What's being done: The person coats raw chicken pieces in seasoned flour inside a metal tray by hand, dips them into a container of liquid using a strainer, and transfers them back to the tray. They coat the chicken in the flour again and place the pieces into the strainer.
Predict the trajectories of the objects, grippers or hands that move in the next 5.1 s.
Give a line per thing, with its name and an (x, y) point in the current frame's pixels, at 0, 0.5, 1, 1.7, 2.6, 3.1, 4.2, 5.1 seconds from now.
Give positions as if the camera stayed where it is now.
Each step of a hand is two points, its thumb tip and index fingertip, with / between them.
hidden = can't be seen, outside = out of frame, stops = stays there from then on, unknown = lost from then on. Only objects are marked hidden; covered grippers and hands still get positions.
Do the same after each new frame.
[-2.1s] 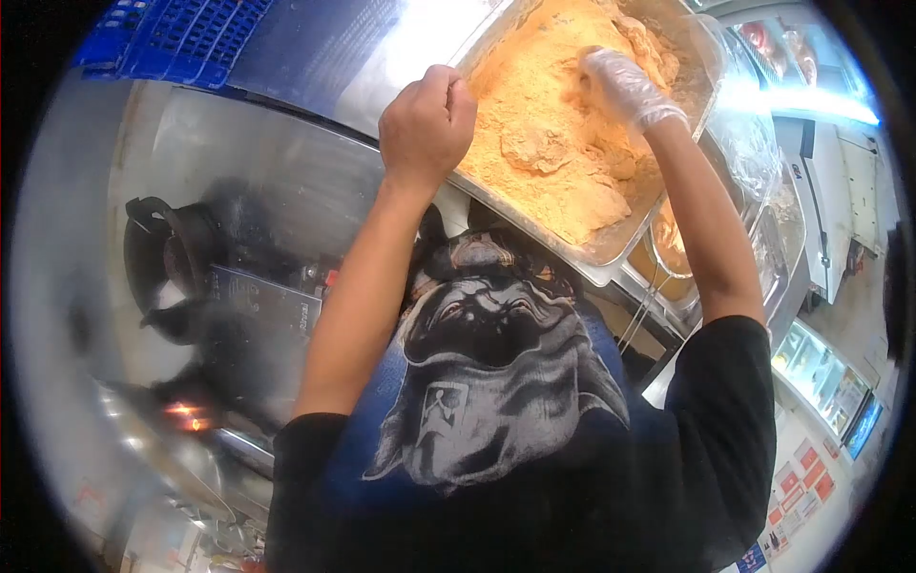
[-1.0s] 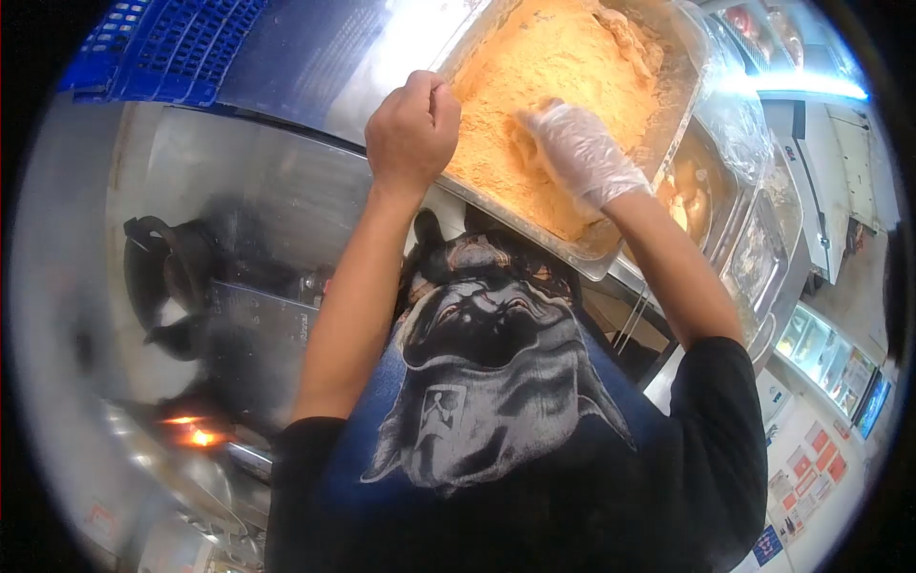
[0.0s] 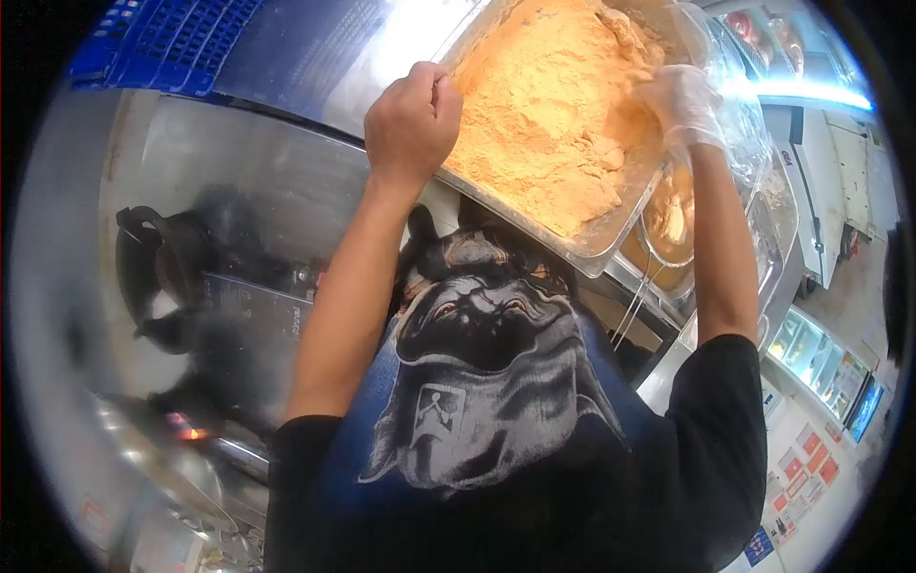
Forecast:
flour-coated chicken piece: (640, 97) (644, 80) (662, 97) (694, 163) hidden hidden hidden hidden
flour-coated chicken piece: hidden hidden hidden hidden hidden hidden (521, 108) (629, 30)
right hand: (639, 78)/(665, 87) (652, 78)/(658, 72) (661, 108)/(675, 101) (695, 173)/(708, 178) (715, 164)/(710, 152) (525, 119)/(553, 96) (508, 133)/(503, 103) (636, 44)/(636, 34)

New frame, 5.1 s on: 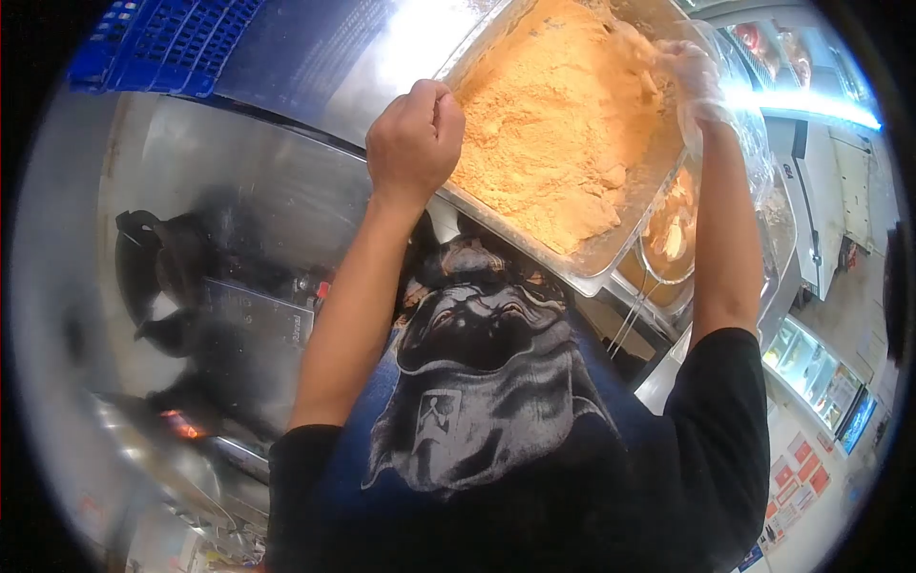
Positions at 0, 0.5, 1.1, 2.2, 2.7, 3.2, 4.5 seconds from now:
left hand: (448, 98)/(444, 97) (444, 97)/(444, 101) (447, 99)/(445, 101) (452, 100)/(448, 100) (449, 100)/(446, 99) (449, 98)/(446, 98) (645, 214)/(625, 193)
right hand: (644, 60)/(645, 50) (574, 167)/(598, 150) (571, 209)/(547, 152) (562, 65)/(570, 74) (524, 175)/(522, 159) (485, 148)/(493, 132) (658, 78)/(625, 70)

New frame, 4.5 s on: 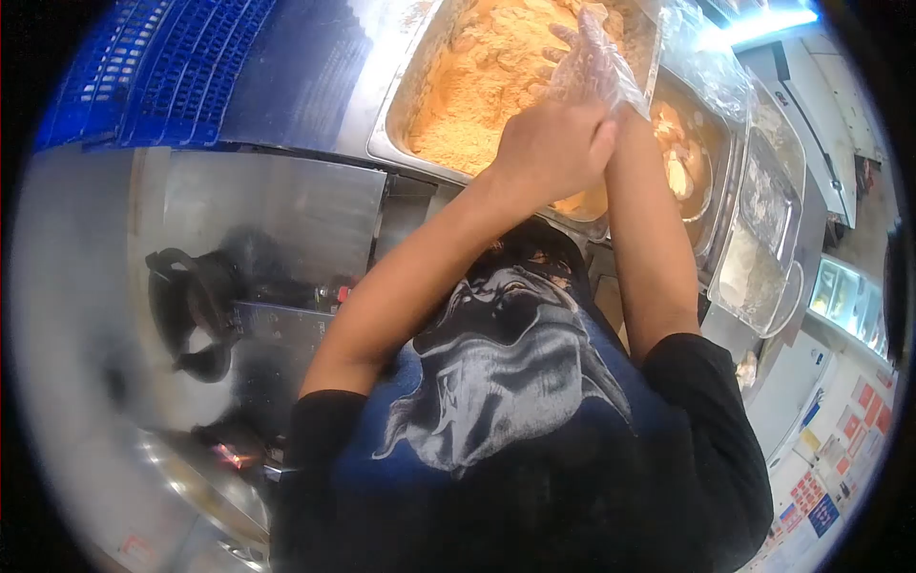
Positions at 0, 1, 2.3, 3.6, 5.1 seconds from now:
round wire mesh strainer with long handle: (681, 162) (681, 162) (681, 162) (566, 75) (493, 8)
batch of wet raw chicken pieces: (677, 155) (677, 155) hidden (557, 73) (488, 6)
left hand: (614, 133)/(590, 123) (445, 88)/(439, 96) (460, 100)/(453, 109) (551, 161)/(562, 188) (460, 103)/(451, 130)
right hand: (583, 11)/(563, 22) (547, 83)/(556, 78) (565, 40)/(569, 37) (747, 197)/(739, 182) (720, 158)/(699, 148)

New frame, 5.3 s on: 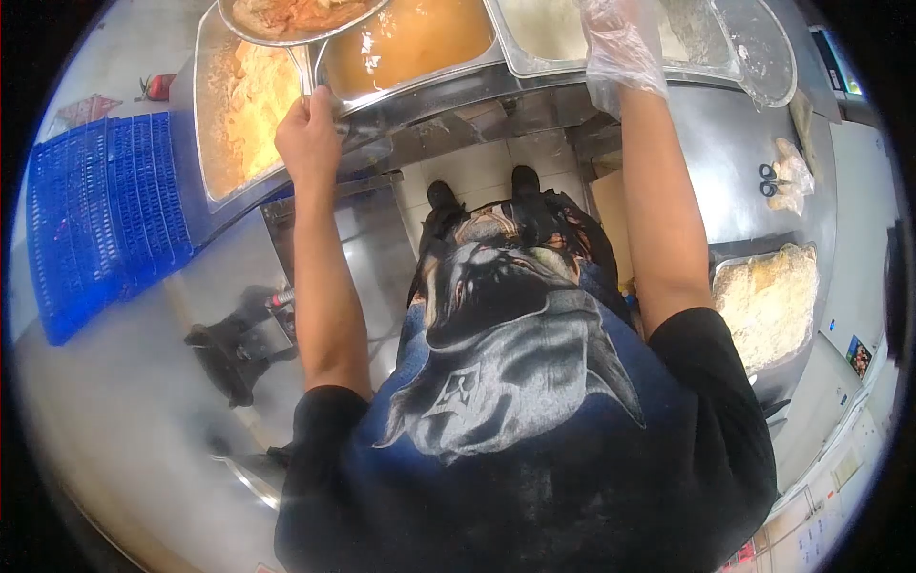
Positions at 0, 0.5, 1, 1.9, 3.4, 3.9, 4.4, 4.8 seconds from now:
round wire mesh strainer with long handle: (302, 10) outside outside outside hidden hidden outside outside
batch of wet raw chicken pieces: (298, 13) outside outside outside hidden hidden outside outside
left hand: (320, 89)/(331, 117) (313, 73)/(318, 102) (314, 75)/(321, 105) (321, 74)/(328, 104) unknown

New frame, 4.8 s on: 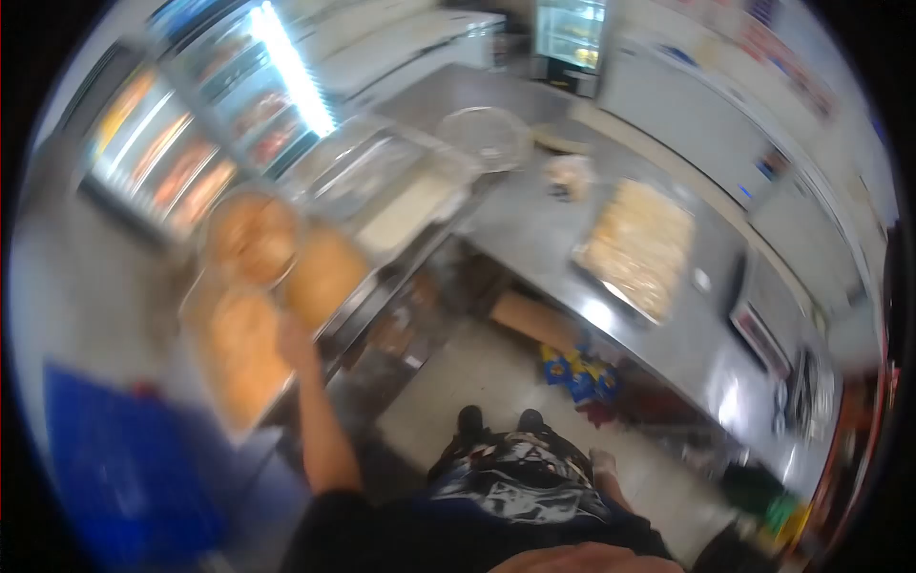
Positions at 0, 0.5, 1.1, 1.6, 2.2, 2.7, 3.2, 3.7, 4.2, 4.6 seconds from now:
round wire mesh strainer with long handle: (253, 239) (256, 236) (259, 234) (263, 232) (264, 231) (262, 232) (259, 258) (263, 262) (270, 277) (269, 279)
batch of wet raw chicken pieces: (255, 241) (264, 236) (267, 234) (271, 233) (272, 233) (270, 234) (270, 255) (278, 255) (285, 270) (284, 271)
left hand: (292, 317)/(294, 320) (292, 313)/(299, 324) (294, 313)/(301, 325) (295, 313)/(300, 324) (295, 312)/(301, 324) (295, 312)/(301, 325) (299, 313)/(307, 325) (305, 328)/(308, 340) (311, 340)/(317, 347) (308, 342)/(313, 349)
right hand: (586, 453)/(586, 455) (580, 421)/(581, 418) (579, 421)/(580, 411) (579, 423)/(580, 408) (580, 425)/(581, 408) (581, 440)/(586, 431) (575, 456)/(580, 447) (578, 434)/(582, 426) stops

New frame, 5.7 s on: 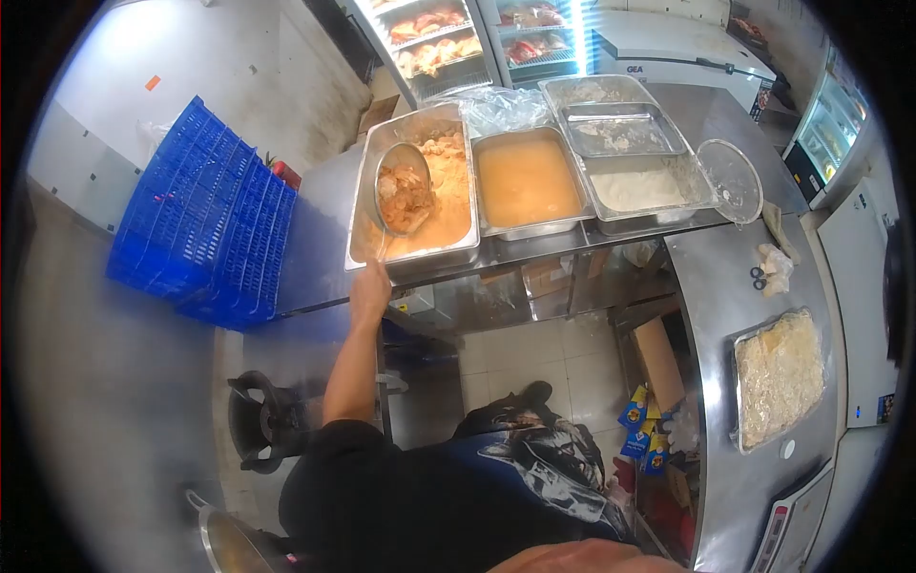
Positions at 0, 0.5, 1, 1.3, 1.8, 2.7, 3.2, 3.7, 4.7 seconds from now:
round wire mesh strainer with long handle: (402, 188) (400, 187) (430, 131) (520, 170) (526, 185) (465, 175) stops
batch of wet raw chicken pieces: (405, 198) (427, 214) (425, 222) stops
left hand: (381, 263)/(373, 263) (376, 269)/(373, 268) (450, 220)/(455, 226) (533, 236)/(538, 240) (539, 240)/(539, 252) (359, 229)/(362, 230) (356, 231)/(358, 230) (285, 258)/(282, 255) (287, 175)/(298, 167)
right hand: (607, 488)/(618, 483) (612, 495)/(622, 489) (614, 496)/(625, 489) (616, 492)/(627, 484) (640, 391)/(637, 385) (415, 179)/(412, 184) (402, 169)/(397, 172) (413, 183)/(402, 185) (441, 152)/(444, 149)

